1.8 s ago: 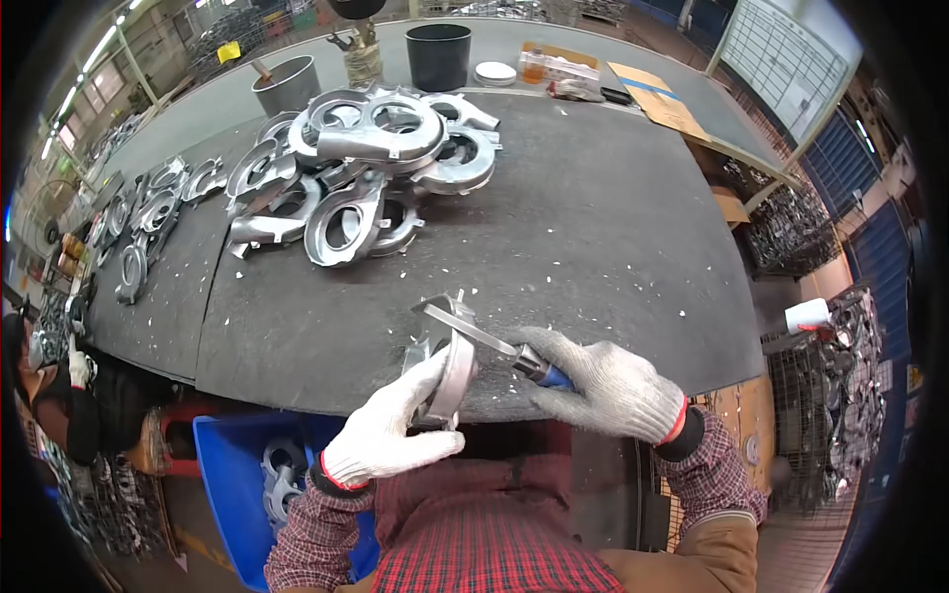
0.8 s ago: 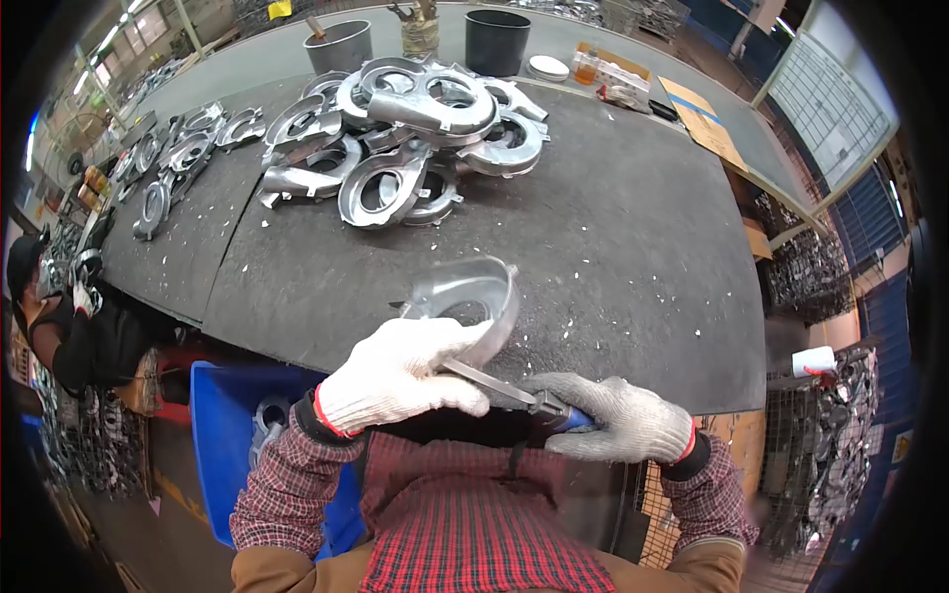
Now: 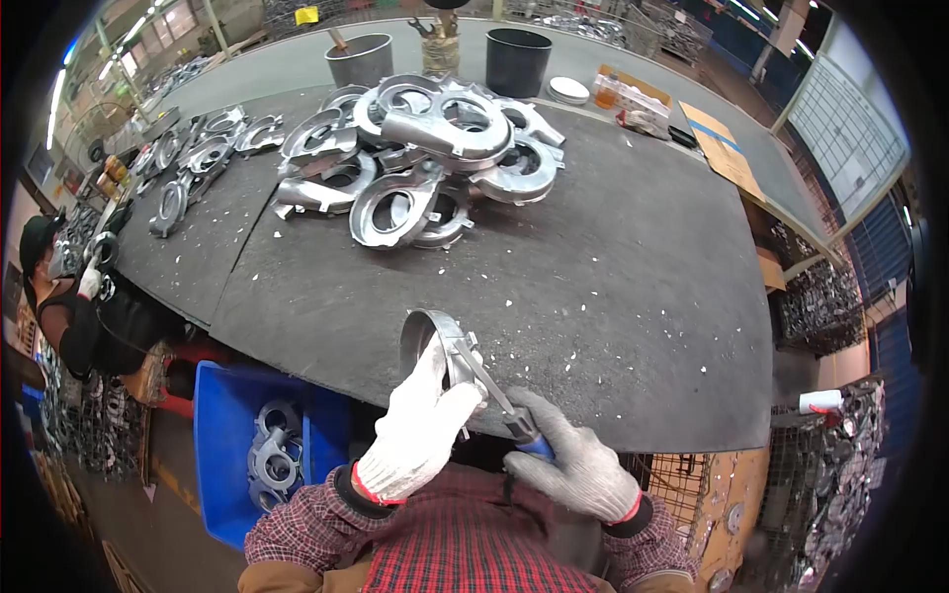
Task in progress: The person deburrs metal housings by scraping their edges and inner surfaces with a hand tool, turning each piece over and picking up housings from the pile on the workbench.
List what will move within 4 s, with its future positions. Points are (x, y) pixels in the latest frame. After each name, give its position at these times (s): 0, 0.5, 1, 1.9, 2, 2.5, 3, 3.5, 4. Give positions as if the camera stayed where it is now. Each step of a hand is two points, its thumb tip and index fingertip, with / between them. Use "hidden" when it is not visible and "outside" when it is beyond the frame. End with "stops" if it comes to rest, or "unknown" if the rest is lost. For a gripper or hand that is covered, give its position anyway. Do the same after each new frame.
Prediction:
blue-handled file tool: (513, 420) (509, 402) (511, 396) (500, 421) (501, 428) (507, 402) (511, 415) (502, 435) (505, 392)
silver metal housing: (436, 356) (445, 354) (446, 356) (436, 373) (434, 370) (442, 366) (439, 399) (418, 353) (419, 383)
left hand: (472, 393)/(470, 347) (458, 413)/(462, 390) (450, 395)/(466, 392) (452, 410)/(467, 371) (448, 400)/(467, 362) (445, 405)/(460, 366) (429, 432)/(469, 405) (442, 430)/(448, 368) (435, 393)/(447, 358)
right hand: (509, 462)/(522, 388) (519, 439)/(515, 372) (533, 433)/(522, 370) (504, 465)/(505, 395) (507, 466)/(503, 396) (511, 447)/(506, 376) (542, 449)/(519, 390) (515, 478)/(504, 411) (492, 445)/(510, 370)

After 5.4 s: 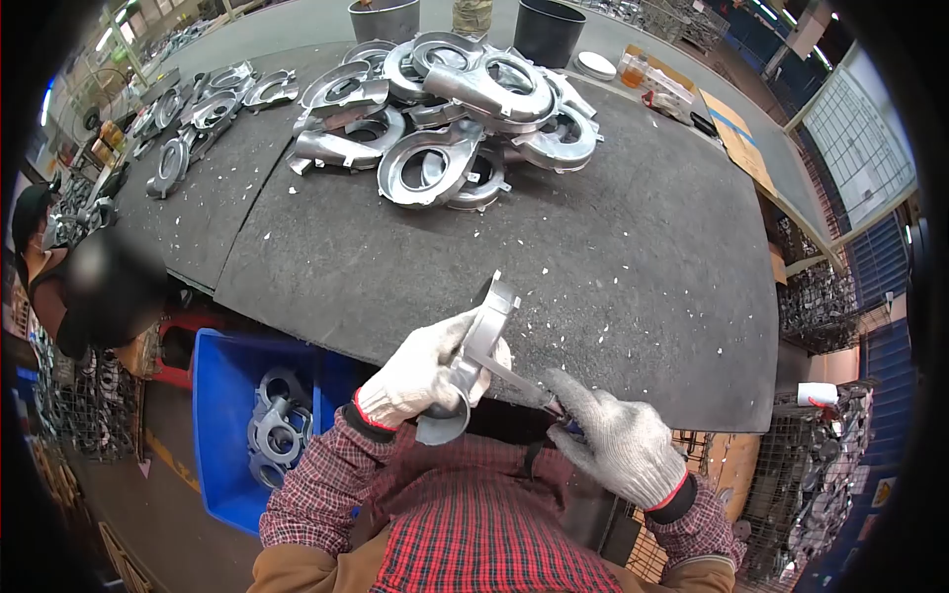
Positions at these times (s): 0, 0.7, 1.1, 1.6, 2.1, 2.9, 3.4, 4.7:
blue-handled file tool: (543, 397) (555, 376) (552, 384) (536, 416) (532, 443) (524, 417) (660, 338) (660, 344)
silver metal housing: (474, 350) (494, 360) (490, 366) (486, 355) (473, 361) (463, 355) (529, 296) (505, 344)
left hand: (459, 401)/(506, 330) (502, 399)/(517, 338) (501, 420)/(515, 350) (497, 449)/(512, 343) (482, 460)/(505, 356) (454, 434)/(476, 341) (524, 320)/(545, 249) (503, 330)/(524, 310)
right hand: (554, 439)/(557, 373) (571, 415)/(562, 355) (566, 418)/(561, 360) (554, 458)/(538, 395) (551, 487)/(526, 427) (524, 450)/(513, 386) (637, 374)/(663, 337) (626, 373)/(666, 344)

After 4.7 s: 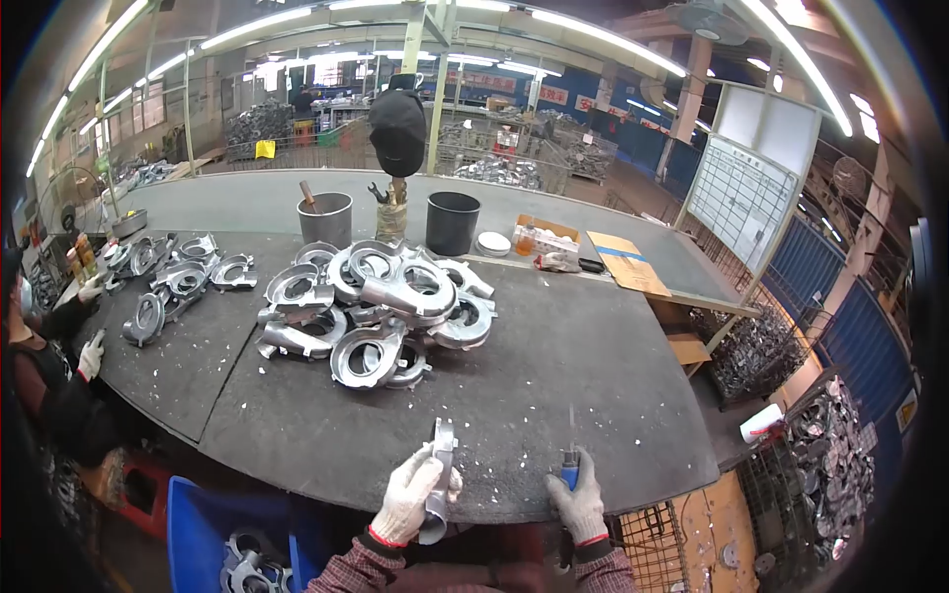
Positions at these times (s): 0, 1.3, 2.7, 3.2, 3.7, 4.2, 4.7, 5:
blue-handled file tool: (571, 452) (554, 467) (502, 489) (496, 514) (533, 471) (563, 437) (516, 493) (475, 520)
silver metal housing: (440, 471) (448, 479) (441, 494) (301, 501) (273, 540) (249, 574) stops
silver metal housing: (298, 291) (298, 291) (298, 291) (298, 291) (296, 314) (368, 410) (419, 472) (432, 477)
left hand: (436, 460)/(450, 448) (441, 453)/(452, 435) (381, 464)/(445, 454) (341, 499)/(319, 474) (308, 318)/(310, 293) (379, 439)/(381, 422) (431, 518)/(443, 492) (390, 472)/(395, 448)
right hand: (547, 480)/(578, 451) (546, 494)/(558, 460) (505, 526)/(494, 476) (517, 544)/(494, 502) (530, 494)/(534, 461) (560, 455)/(569, 419) (526, 523)/(529, 474) (504, 539)/(485, 497)

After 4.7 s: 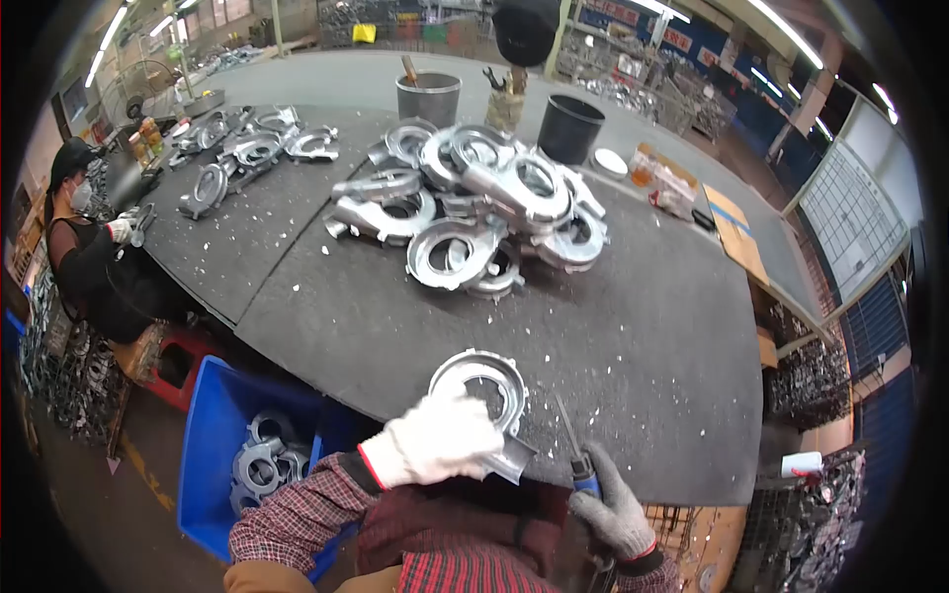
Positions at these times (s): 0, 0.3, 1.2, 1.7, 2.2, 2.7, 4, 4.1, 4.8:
blue-handled file tool: (578, 457) (525, 477) (497, 427) (509, 426) (520, 417) (547, 409) (597, 458) (558, 443) (586, 442)
silver metal housing: (480, 403) (492, 409) (489, 404) (492, 408) (507, 404) (521, 401) (559, 378) stops
left hand: (479, 464)/(504, 439) (447, 396)/(462, 370) (442, 391)/(452, 376) (436, 398)/(453, 385) (458, 436)/(471, 418) (497, 448)/(497, 441) (525, 369)/(523, 377) (528, 370)/(524, 380) (524, 375)/(520, 385)
right hand: (577, 495)/(598, 437) (548, 507)/(545, 454) (520, 466)/(506, 420) (531, 458)/(519, 412) (539, 457)/(530, 411) (564, 441)/(554, 397) (601, 499)/(607, 439) (564, 484)/(573, 430) (616, 458)/(583, 439)

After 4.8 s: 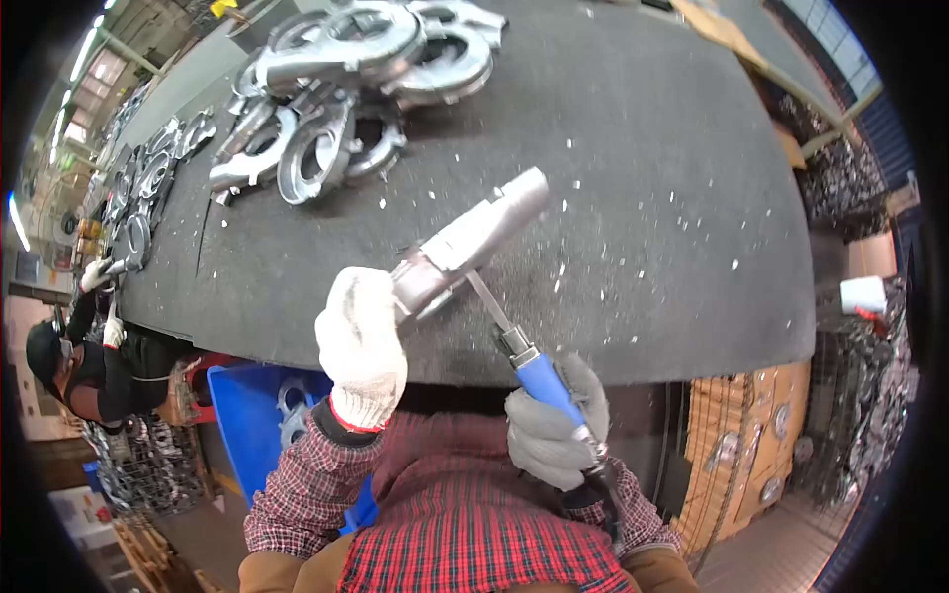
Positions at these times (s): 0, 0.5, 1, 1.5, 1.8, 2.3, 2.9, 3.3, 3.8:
blue-handled file tool: (516, 342) (532, 290) (493, 349) (517, 342) (479, 390) (514, 365) (553, 421) (476, 402) (480, 397)
silver metal housing: (449, 255) (505, 190) (453, 232) (438, 280) (438, 293) (440, 293) (376, 306) (396, 422) (403, 417)
left hand: (374, 276)/(390, 287) (483, 199)/(478, 170) (430, 241)/(424, 242) (426, 311)/(417, 306) (428, 330)/(407, 320) (430, 328)/(415, 315) (336, 345)/(398, 276) (389, 457)/(411, 398) (392, 424)/(405, 372)
right hand: (579, 354)/(504, 341) (575, 329)/(552, 252) (525, 404)/(509, 325) (526, 395)/(525, 311) (493, 446)/(483, 357) (525, 418)/(526, 345) (563, 484)/(552, 404) (491, 454)/(477, 380) (500, 435)/(474, 377)

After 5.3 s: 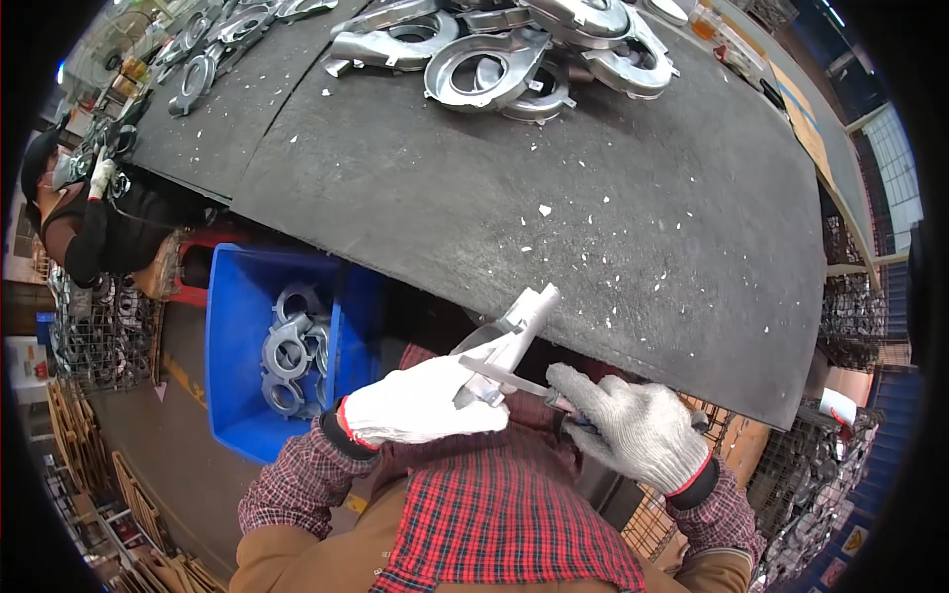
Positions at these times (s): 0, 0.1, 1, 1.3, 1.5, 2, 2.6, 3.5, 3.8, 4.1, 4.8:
blue-handled file tool: (550, 396) (566, 376) (611, 382) (612, 359) (626, 342) (612, 332) (619, 328) (616, 339) (631, 336) (619, 354) (637, 319)
silver metal housing: (500, 348) (513, 346) (552, 255) (553, 223) (566, 208) (579, 232) (570, 223) (577, 241) (576, 240) (528, 221) (576, 254)
left hand: (497, 428)/(504, 363) (513, 417)/(515, 383) (564, 375)/(561, 271) (579, 307)/(575, 247) (583, 280)/(570, 226) (568, 313)/(582, 276) (573, 292)/(580, 261) (574, 299)/(572, 292) (564, 307)/(568, 287) (541, 317)/(552, 238) (590, 317)/(578, 289)
right hand: (577, 431)/(557, 367) (588, 420)/(567, 362) (617, 426)/(613, 354) (609, 408)/(617, 326) (618, 389)/(644, 306) (610, 379)/(630, 299) (610, 384)/(630, 305) (626, 383)/(634, 310) (638, 387)/(652, 308) (616, 416)/(617, 332) (648, 373)/(662, 302)

